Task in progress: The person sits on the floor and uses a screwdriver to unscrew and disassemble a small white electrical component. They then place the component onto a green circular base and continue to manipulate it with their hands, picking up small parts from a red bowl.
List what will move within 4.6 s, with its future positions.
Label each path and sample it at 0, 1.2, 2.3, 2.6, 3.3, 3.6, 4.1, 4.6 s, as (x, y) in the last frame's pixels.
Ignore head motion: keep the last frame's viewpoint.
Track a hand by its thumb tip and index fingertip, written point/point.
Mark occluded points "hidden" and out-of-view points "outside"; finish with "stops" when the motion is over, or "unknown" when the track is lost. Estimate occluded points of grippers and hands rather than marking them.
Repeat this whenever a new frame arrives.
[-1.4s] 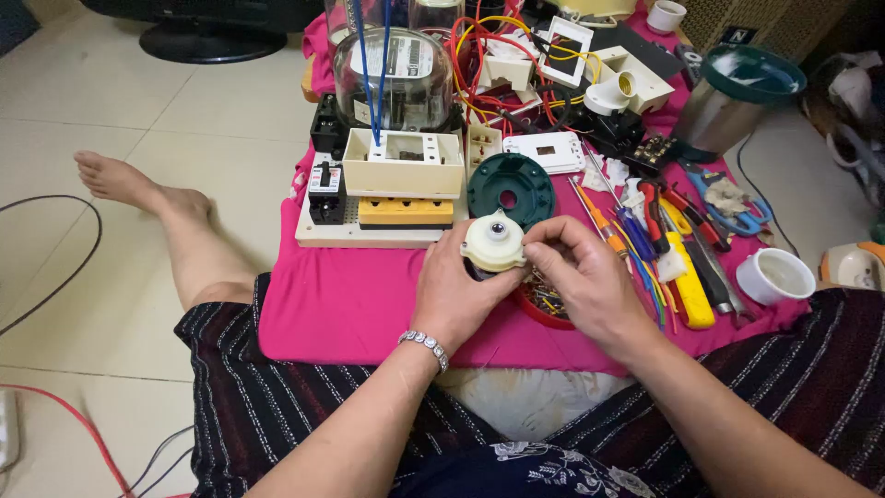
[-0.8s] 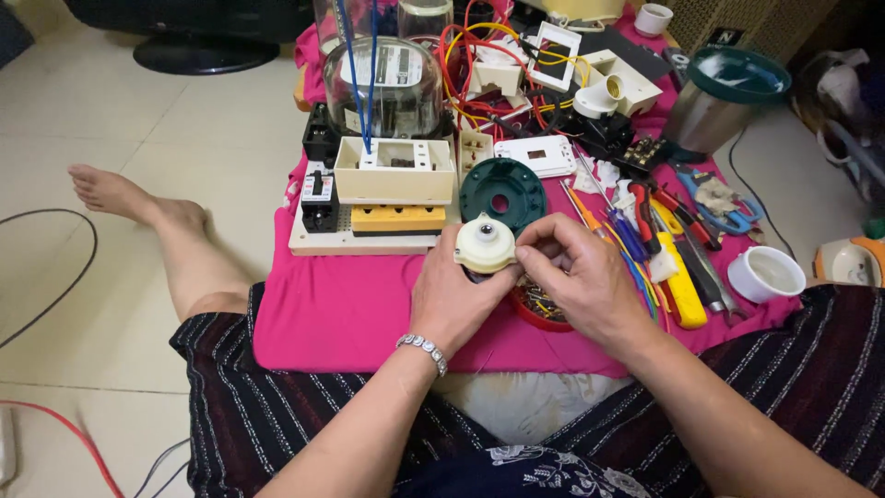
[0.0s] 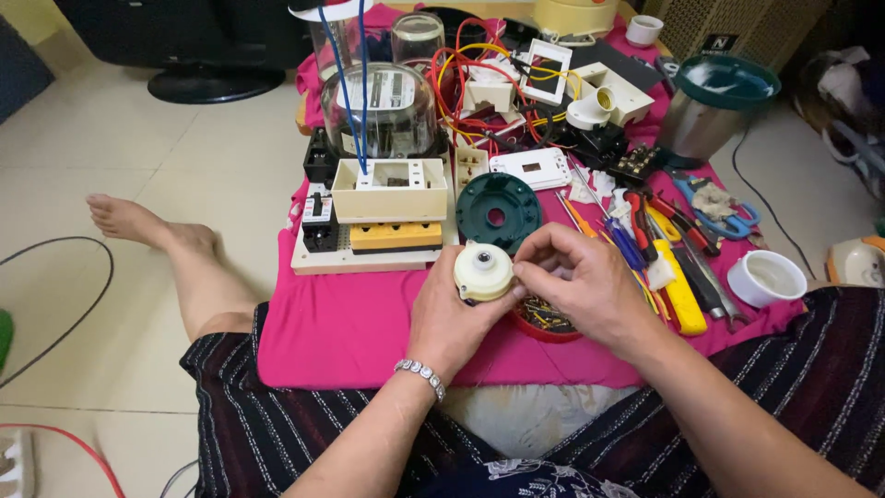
left hand: (527, 294)/(482, 263) (519, 308)/(484, 267) stops

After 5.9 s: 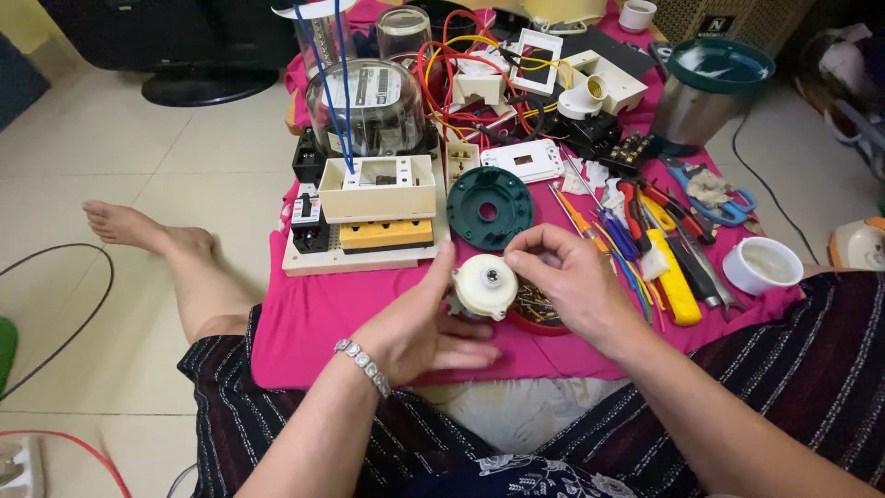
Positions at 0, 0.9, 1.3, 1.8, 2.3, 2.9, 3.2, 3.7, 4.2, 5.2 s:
small motor with cream-white round cap: (483, 288) (472, 248) (496, 228) (495, 224) stops
long red-handled screwdriver: (575, 227) (575, 227) (650, 246) (608, 292) (617, 309) (619, 308) (617, 308) stops
dark green circular base: (488, 208) (488, 208) (533, 195) stops
left hand: (445, 229)/(467, 282) (448, 211)/(475, 234) (479, 200)/(486, 212) (481, 201)/(460, 192) (479, 195)/(460, 181) (493, 200)/(466, 179) stops
right hand: (514, 263)/(512, 248) (607, 289)/(621, 272) (631, 257)/(640, 238) (625, 326)/(609, 292) (624, 345)/(612, 302) (623, 348)/(607, 306) (624, 351)/(608, 309) (623, 340)/(602, 309) (614, 335)/(620, 335) (613, 333)/(619, 330)

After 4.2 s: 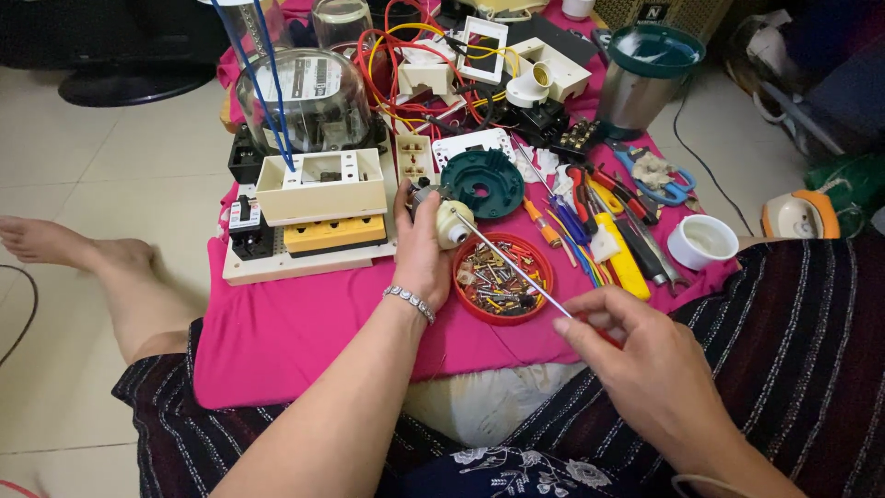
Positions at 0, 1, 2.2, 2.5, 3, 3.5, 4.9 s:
long red-handled screwdriver: (556, 304) (556, 303) (547, 313) (551, 314) (544, 314) (550, 320) (570, 286)
left hand: (433, 198)/(408, 178) (435, 200)/(407, 178) (441, 198)/(409, 179) (440, 201)/(410, 179) (440, 206)/(409, 180) (440, 208)/(411, 181) (425, 194)/(442, 194)
right hand: (562, 328)/(570, 327) (562, 327)/(568, 322) (547, 335)/(540, 311) (578, 308)/(529, 306) (549, 331)/(533, 309) (571, 312)/(525, 308) (576, 321)/(568, 294)

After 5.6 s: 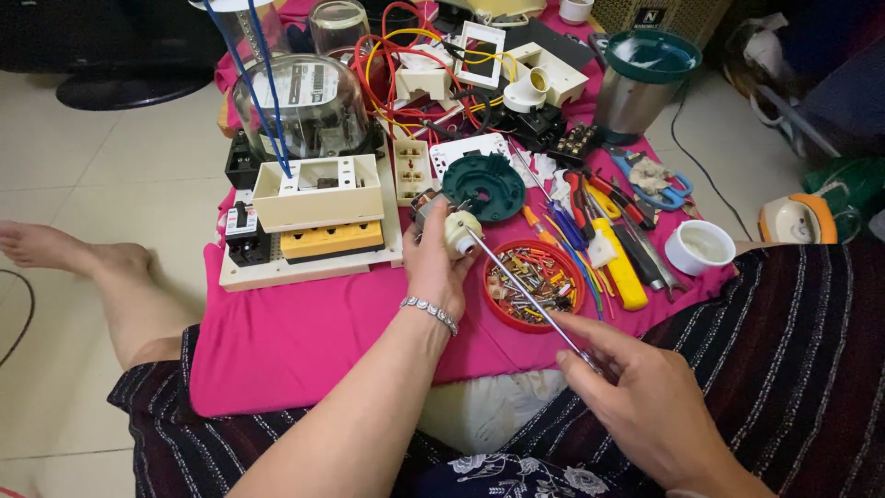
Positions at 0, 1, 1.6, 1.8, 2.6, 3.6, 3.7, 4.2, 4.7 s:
right hand: (566, 362)/(554, 322) (560, 363)/(553, 327) (560, 364)/(554, 321) (571, 337)/(539, 323) (570, 340)/(553, 349) (577, 328)/(533, 340) (565, 329)/(534, 338) (562, 337)/(520, 337) (553, 335)/(523, 339)

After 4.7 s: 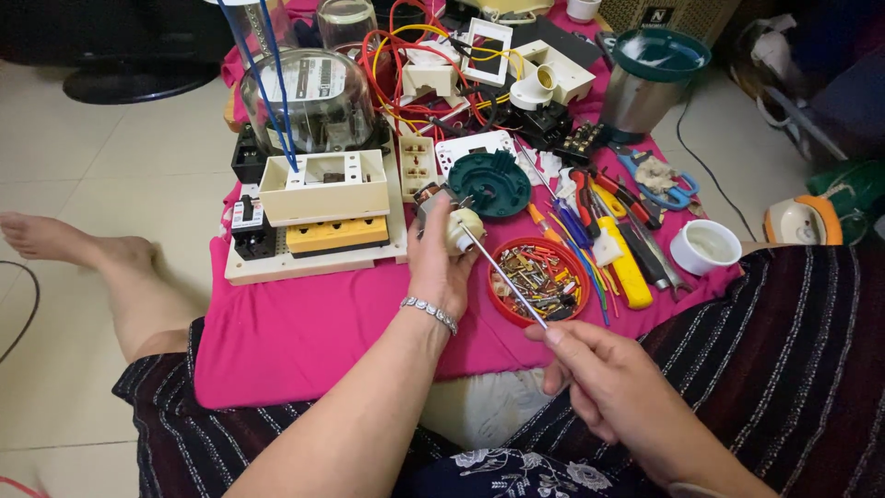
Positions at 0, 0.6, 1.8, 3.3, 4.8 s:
long red-handled screwdriver: (545, 326) (568, 299) (552, 308) (542, 325) (549, 327)
left hand: (440, 202)/(430, 209) (430, 192)/(449, 194) (428, 192)/(436, 202) stops
right hand: (556, 332)/(526, 336) (592, 301)/(548, 327) (556, 345)/(548, 318) (547, 357)/(535, 325) (564, 329)/(535, 322)

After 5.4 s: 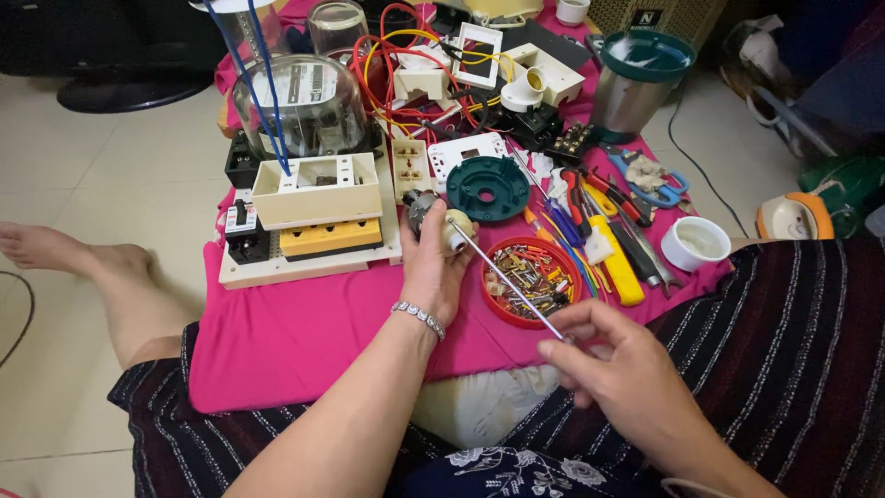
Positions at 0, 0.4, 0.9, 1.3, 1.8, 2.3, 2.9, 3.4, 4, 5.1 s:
long red-handled screwdriver: (548, 324) (543, 326) (544, 330) (549, 328) (542, 333) (541, 333) (541, 332) (543, 333) (545, 332) (564, 318)
right hand: (546, 349)/(547, 338) (555, 332)/(533, 329) (546, 349)/(531, 326) (579, 319)/(528, 312) (562, 328)/(522, 328) (558, 330)/(519, 338) (555, 343)/(529, 332) (565, 325)/(514, 329) (567, 329)/(524, 327) (577, 317)/(531, 347)

